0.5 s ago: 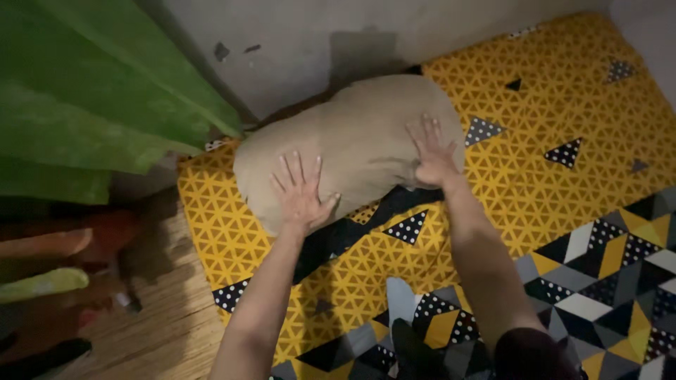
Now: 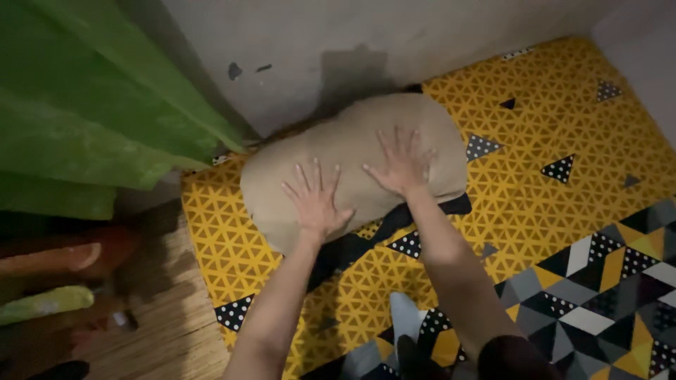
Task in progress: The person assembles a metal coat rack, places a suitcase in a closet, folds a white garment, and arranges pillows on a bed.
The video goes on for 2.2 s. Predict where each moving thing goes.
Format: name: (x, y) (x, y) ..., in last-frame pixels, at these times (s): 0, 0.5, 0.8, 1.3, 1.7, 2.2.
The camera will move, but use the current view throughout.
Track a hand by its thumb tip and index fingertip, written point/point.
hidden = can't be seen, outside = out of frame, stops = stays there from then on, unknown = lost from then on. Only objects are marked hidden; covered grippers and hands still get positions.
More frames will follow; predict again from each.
beige pillow: (354, 169) (354, 160) (360, 153) (389, 161) stops
left hand: (353, 208)/(336, 163) (355, 227)/(340, 186) (351, 238)/(334, 198) (325, 328)/(299, 267) outside outside
right hand: (364, 166)/(381, 129) (382, 182)/(394, 153) (385, 198)/(401, 169) (393, 275)/(421, 238) outside outside

